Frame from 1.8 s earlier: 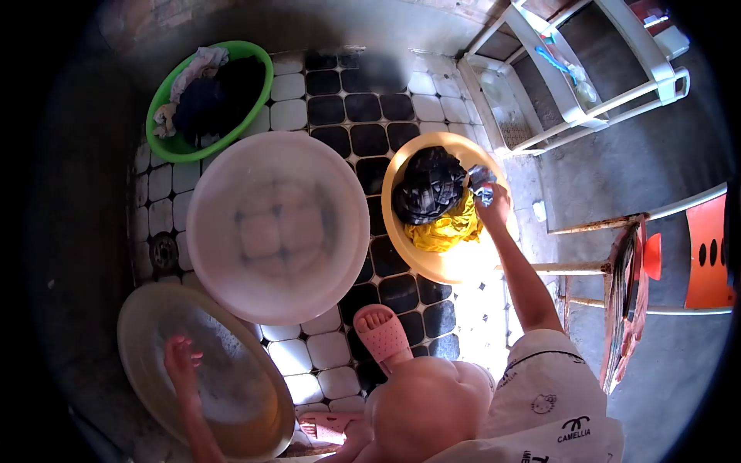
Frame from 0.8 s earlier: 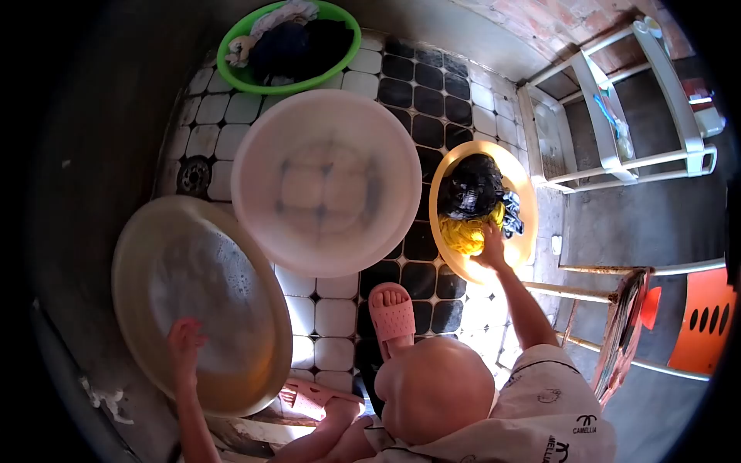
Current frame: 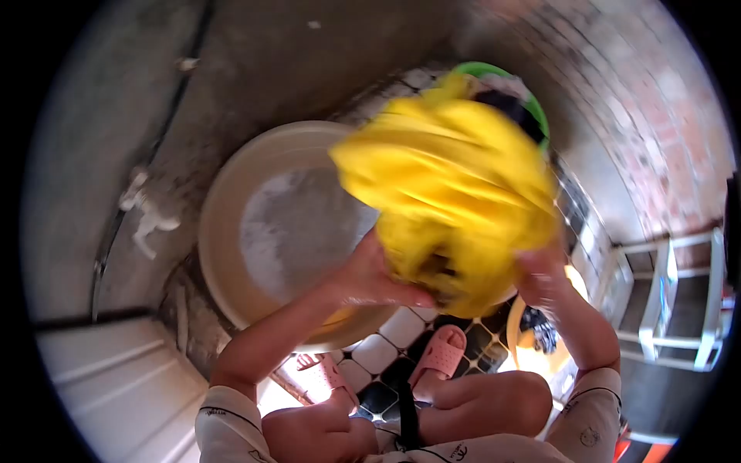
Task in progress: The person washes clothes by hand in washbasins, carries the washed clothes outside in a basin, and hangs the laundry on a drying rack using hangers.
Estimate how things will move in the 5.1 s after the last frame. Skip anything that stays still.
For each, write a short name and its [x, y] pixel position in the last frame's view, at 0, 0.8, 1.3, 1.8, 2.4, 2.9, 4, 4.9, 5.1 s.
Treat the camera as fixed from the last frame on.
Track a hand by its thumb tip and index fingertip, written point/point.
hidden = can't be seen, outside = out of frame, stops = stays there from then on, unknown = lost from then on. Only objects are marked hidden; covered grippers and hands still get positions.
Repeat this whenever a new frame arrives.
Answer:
yellow garment: [452, 191] [304, 235] [288, 208] [284, 219] [277, 227] [289, 230] [290, 231] [282, 188] [266, 206]
left hand: [429, 302]/[419, 208] [277, 250]/[271, 228] [305, 242]/[299, 216] [255, 225]/[261, 228] [269, 203]/[293, 203] [273, 216]/[289, 223] [280, 225]/[271, 220] [268, 210]/[263, 188] [254, 192]/[247, 175]
right hand: [518, 258]/[497, 185] [327, 228]/[331, 209] [256, 192]/[265, 195] [339, 199]/[336, 181] [271, 265]/[269, 242] [309, 197]/[313, 178] [325, 197]/[331, 191] [315, 137]/[313, 134] [297, 228]/[294, 201]

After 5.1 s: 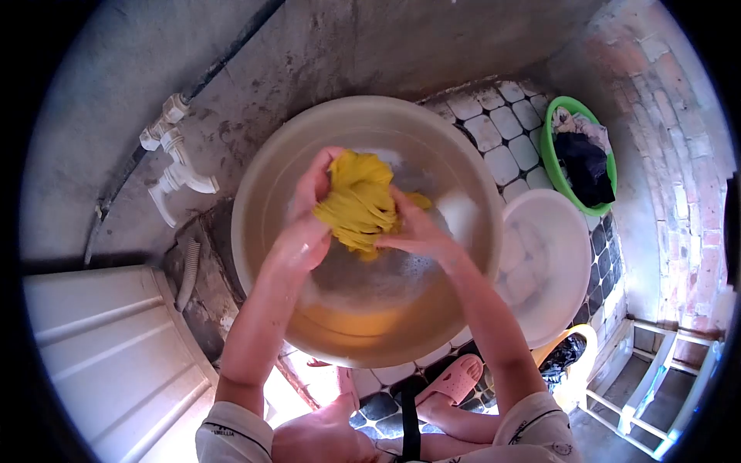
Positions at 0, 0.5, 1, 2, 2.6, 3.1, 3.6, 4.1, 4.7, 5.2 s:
yellow garment: [360, 203] [371, 236] [349, 233] [376, 232] [378, 195] [369, 247] [371, 210] [346, 237] [400, 216] [384, 223]
left hand: [367, 191]/[351, 156] [353, 228]/[356, 206] [362, 201]/[378, 200] [366, 243]/[362, 216] [322, 203]/[331, 192] [360, 209]/[337, 192] [365, 198]/[384, 198] [337, 204]/[310, 181] [302, 181]/[300, 166] [339, 227]/[324, 199]
right hand: [378, 231]/[378, 195] [389, 223]/[389, 202] [331, 241]/[341, 221] [375, 247]/[377, 221] [414, 200]/[424, 168] [382, 217]/[393, 207] [339, 216]/[361, 205] [374, 267]/[376, 244] [406, 310]/[390, 210] [390, 269]/[402, 233]

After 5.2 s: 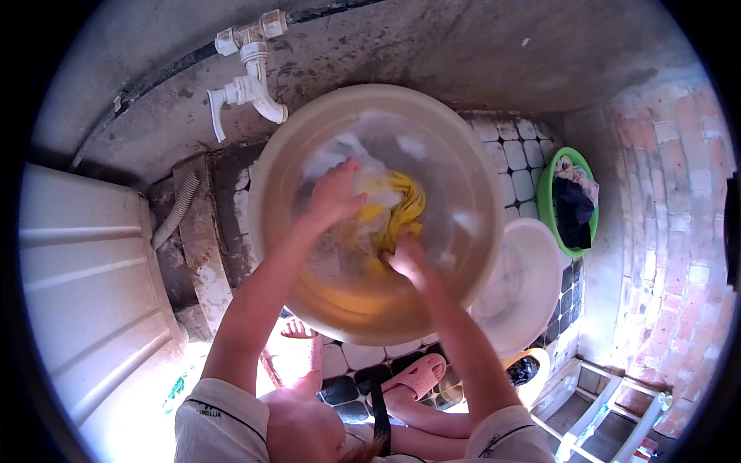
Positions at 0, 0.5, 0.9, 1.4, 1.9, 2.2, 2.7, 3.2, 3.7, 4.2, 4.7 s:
yellow garment: [394, 211] [493, 218] [450, 206] [438, 262] [419, 279] [421, 331] [413, 345] [498, 285] stops
black garment: [522, 370] [522, 370] [522, 370] [522, 370] [522, 370] [522, 370] [522, 370] [533, 375] [552, 381] [660, 373] [439, 232]
left hand: [364, 200]/[355, 171] [459, 227]/[444, 181] [480, 218]/[475, 182] [430, 281]/[452, 261] [424, 313]/[453, 306] [398, 331]/[428, 325] [461, 358]/[480, 356] [511, 324]/[538, 314] [494, 307]/[508, 294] [601, 326]/[596, 294] [323, 174]/[315, 151]
right hand: [388, 255]/[406, 224] [551, 272]/[573, 205] [453, 225]/[440, 206] [458, 206]/[438, 189] [397, 251]/[401, 246] [377, 285]/[386, 274] [443, 305]/[439, 296] [533, 361]/[545, 365] [544, 392]/[548, 391] [649, 395]/[655, 377] [469, 244]/[464, 223]

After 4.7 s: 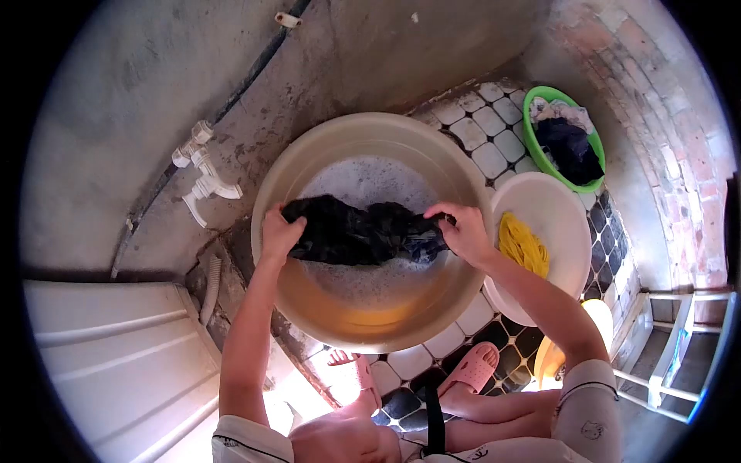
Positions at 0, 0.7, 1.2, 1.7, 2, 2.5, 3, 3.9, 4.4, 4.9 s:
black garment: [362, 231] [372, 241] [375, 232] [379, 250] [382, 235] [377, 257] [386, 236] [383, 230] [375, 242] [384, 231]
left hand: [300, 219]/[289, 204] [367, 260]/[362, 252] [326, 173]/[320, 174] [349, 189]/[349, 194] [346, 201]/[359, 207] [357, 228]/[353, 204] [329, 207]/[346, 204] [350, 211]/[359, 195] [346, 225]/[333, 202] [370, 229]/[360, 212]
right hand: [444, 227]/[429, 210] [382, 226]/[391, 220] [407, 181]/[417, 178] [369, 217]/[373, 203] [332, 223]/[338, 214] [386, 224]/[379, 213] [324, 230]/[336, 222] [334, 234]/[344, 225] [385, 218]/[376, 195] [376, 216]/[373, 200]

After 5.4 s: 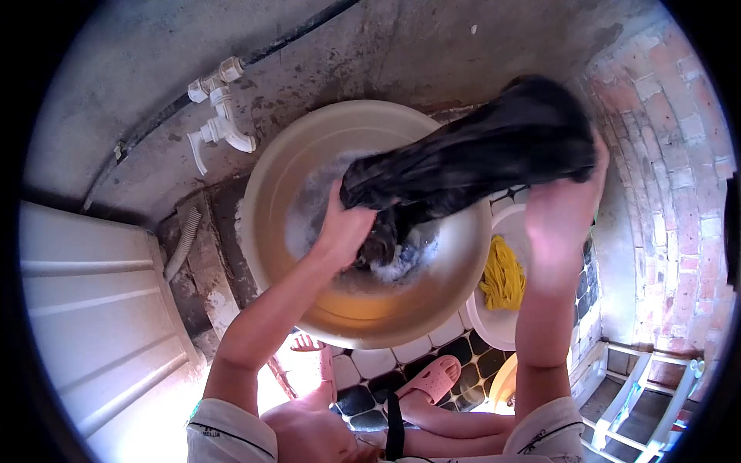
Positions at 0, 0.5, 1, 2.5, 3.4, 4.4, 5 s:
black garment: [463, 162] [370, 205] [362, 240] [378, 220] [396, 203] [378, 232] [436, 186]
left hand: [389, 198]/[385, 186] [350, 175]/[353, 178] [348, 182]/[348, 185] [377, 190]/[381, 199] [392, 206]/[403, 185] [338, 207]/[348, 198] [342, 194]/[346, 189]
right hand: [535, 133]/[550, 103] [417, 190]/[418, 175] [378, 207]/[387, 195] [392, 173]/[402, 175] [413, 217]/[421, 187] [408, 243]/[400, 222] [481, 216]/[477, 113]

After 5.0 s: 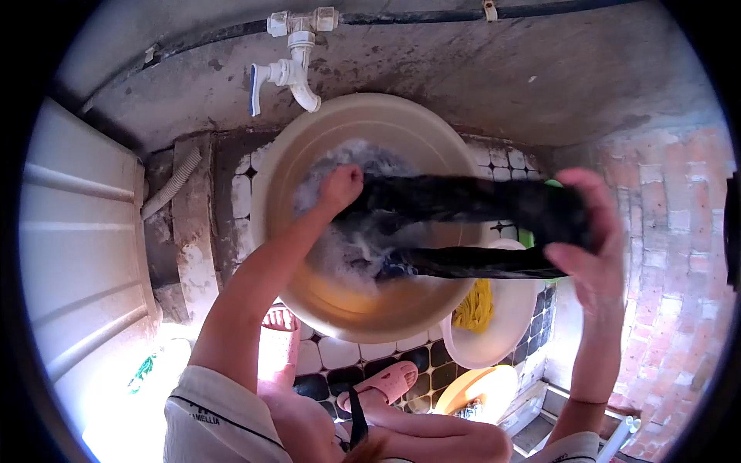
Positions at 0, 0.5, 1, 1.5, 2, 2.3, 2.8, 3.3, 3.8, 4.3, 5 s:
black garment: [475, 208] [442, 192] [374, 218] [538, 241] [434, 208] [429, 220] [409, 220] [420, 232] [433, 223] [420, 214] [390, 245]
left hand: [361, 183]/[365, 179] [379, 181]/[369, 173] [377, 191]/[365, 167] [458, 222]/[457, 174] [480, 205]/[471, 182] [428, 213]/[426, 189] [388, 247]/[399, 192] [363, 264]/[389, 216] [401, 189]/[399, 186] [439, 283]/[446, 273] [439, 292]/[448, 286]
right hand: [548, 252]/[562, 176] [519, 177]/[529, 140] [392, 269]/[395, 249] [656, 312]/[684, 234] [446, 248]/[437, 237] [429, 207]/[408, 181] [460, 201]/[442, 182] [452, 228]/[463, 201] [478, 222]/[479, 211] [412, 191]/[424, 178] [384, 233]/[390, 222]

